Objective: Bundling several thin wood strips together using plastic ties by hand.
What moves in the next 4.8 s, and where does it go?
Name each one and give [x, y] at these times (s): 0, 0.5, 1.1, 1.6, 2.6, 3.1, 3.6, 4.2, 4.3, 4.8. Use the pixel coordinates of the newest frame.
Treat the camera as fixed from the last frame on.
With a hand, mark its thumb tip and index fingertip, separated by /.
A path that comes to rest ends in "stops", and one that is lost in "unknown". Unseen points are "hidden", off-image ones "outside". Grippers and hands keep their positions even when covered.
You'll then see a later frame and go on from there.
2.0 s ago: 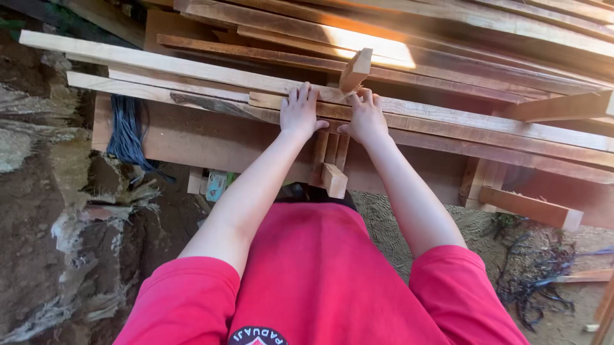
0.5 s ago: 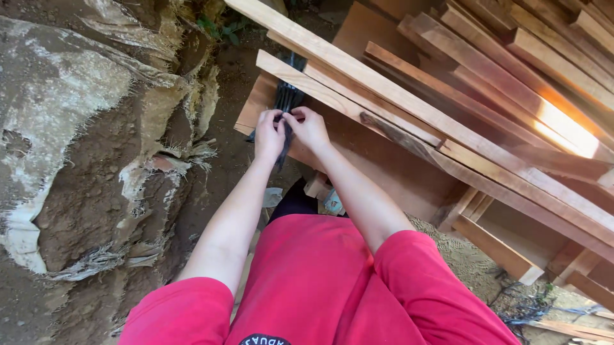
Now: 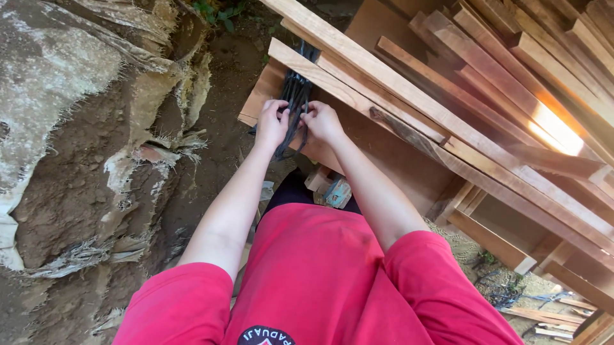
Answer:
dark plastic tie strip: [305, 123] [378, 142] [502, 180] [542, 222] [492, 187] [479, 189] [489, 192] [517, 208] [524, 207] [530, 167]
left hand: [289, 111]/[288, 106] [283, 111]/[279, 102] [500, 193]/[501, 170] [517, 208]/[518, 204] [433, 173]/[440, 169] [430, 184]/[420, 179] [444, 205]/[442, 216] [508, 230]/[488, 235] [524, 235]/[507, 237] [565, 172]/[537, 183]
right hand: [299, 119]/[300, 112] [386, 156]/[383, 159] [507, 193]/[498, 187] [554, 237]/[558, 220] [502, 135]/[482, 145] [482, 144]/[473, 151] [520, 199]/[530, 182] [532, 188]/[530, 187] [535, 173]/[531, 173] [523, 169]/[516, 173]

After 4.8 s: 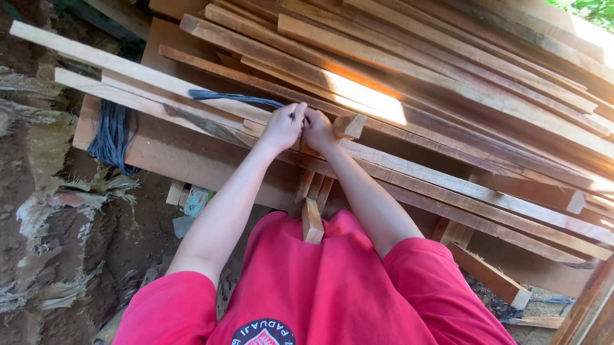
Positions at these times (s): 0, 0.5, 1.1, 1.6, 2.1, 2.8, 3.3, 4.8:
dark plastic tie strip: [293, 111] [298, 116] [302, 121] [296, 129] [295, 126] [294, 128] [295, 128] [294, 136]
left hand: [305, 105]/[300, 124] [296, 107]/[289, 120] [298, 116]/[300, 121] [303, 130]/[302, 127] [298, 131]/[298, 127] [297, 128]/[297, 124] [298, 128]/[298, 124] [295, 140]/[298, 143]
right hand: [300, 116]/[298, 122] [297, 119]/[298, 127] [303, 117]/[303, 126] [301, 117]/[300, 116] [306, 130]/[295, 124] [301, 137]/[298, 130] [303, 125]/[297, 122] [300, 121]/[306, 132]

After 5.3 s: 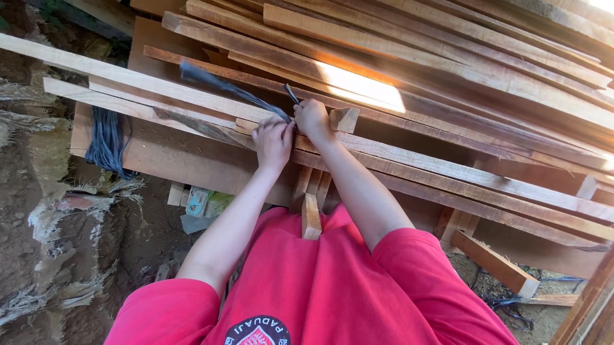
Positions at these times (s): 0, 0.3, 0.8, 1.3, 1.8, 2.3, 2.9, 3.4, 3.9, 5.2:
left hand: [296, 123]/[291, 130] [291, 117]/[295, 129] [297, 124]/[295, 136] [300, 134]/[286, 130] [284, 110]/[290, 121] [292, 125]/[290, 135] [295, 125]/[293, 136] [289, 106]/[290, 122] [295, 111]/[294, 124] [291, 117]/[288, 128]
right hand: [299, 99]/[298, 110] [292, 107]/[295, 114] [296, 103]/[301, 110] [295, 103]/[300, 111] [290, 103]/[295, 113] [290, 100]/[292, 105] [293, 98]/[298, 105] [291, 110]/[296, 110] [290, 102]/[294, 107] [290, 94]/[292, 102]

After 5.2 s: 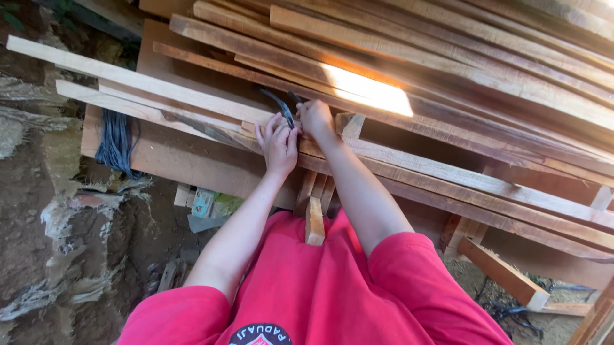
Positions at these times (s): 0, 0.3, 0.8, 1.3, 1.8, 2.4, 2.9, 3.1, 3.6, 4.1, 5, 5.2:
dark plastic tie strip: [291, 121] [293, 122] [295, 121] [299, 108] [294, 122] [296, 125] [296, 125] [298, 122] stops
left hand: [298, 128]/[295, 139] [298, 130]/[296, 139] [298, 129]/[294, 141] [300, 110]/[298, 123] [294, 124]/[298, 131] [302, 134]/[300, 146] stops
right hand: [298, 103]/[300, 110] [303, 115]/[301, 124] [304, 113]/[303, 115] [304, 116]/[300, 121] [304, 112]/[304, 121] [302, 111]/[306, 112] [298, 105]/[299, 114] [300, 117]/[303, 123] [304, 118]/[300, 117] [304, 115]/[306, 119] [300, 105]/[297, 108] [301, 102]/[299, 106]

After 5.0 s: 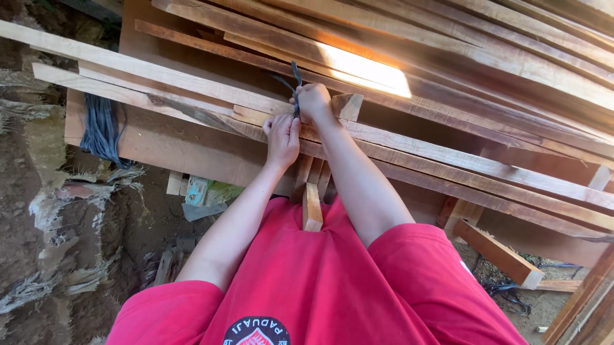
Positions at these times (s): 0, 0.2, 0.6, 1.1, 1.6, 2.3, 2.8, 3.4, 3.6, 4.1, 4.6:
dark plastic tie strip: [296, 105] [295, 105] [291, 107] [296, 108] [293, 107] [291, 92] [296, 91] [299, 101] stops
left hand: [300, 117]/[298, 131] [298, 117]/[297, 130] [307, 126]/[303, 130] [302, 121]/[295, 126] [299, 122]/[295, 134] [284, 84]/[284, 83] [302, 72]/[299, 76] [288, 108]/[286, 107] [296, 109]/[284, 101] [301, 105]/[300, 96] [298, 103]/[298, 98]
right hand: [295, 87]/[292, 91] [296, 84]/[294, 88] [296, 92]/[305, 95] [297, 95]/[303, 101] [294, 89]/[296, 97] [296, 88]/[301, 86] [291, 100]/[292, 99] [297, 92]/[294, 101] [301, 90]/[296, 100] [301, 86]/[296, 96] [303, 106]/[299, 94]

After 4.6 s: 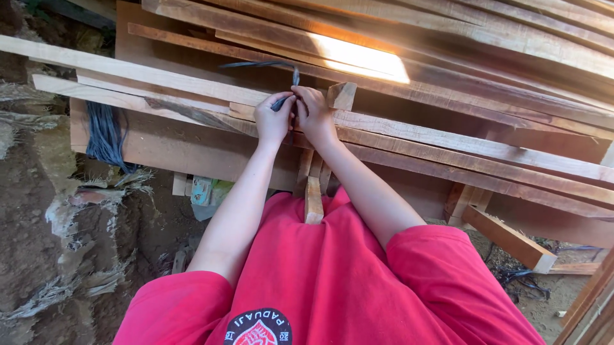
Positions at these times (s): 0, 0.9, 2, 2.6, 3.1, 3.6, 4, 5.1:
left hand: [294, 99]/[294, 94] [292, 99]/[289, 96] [291, 98]/[289, 95] [291, 97]/[288, 94] [298, 85]/[294, 101] [293, 80]/[290, 78] [298, 65]/[293, 77] [298, 64]/[288, 77]
right hand: [298, 101]/[292, 90] [290, 108]/[297, 103] [297, 106]/[300, 110] [294, 106]/[296, 106] [299, 106]/[304, 114] [303, 116]/[307, 121] [302, 104]/[299, 105] [306, 109]/[304, 117]

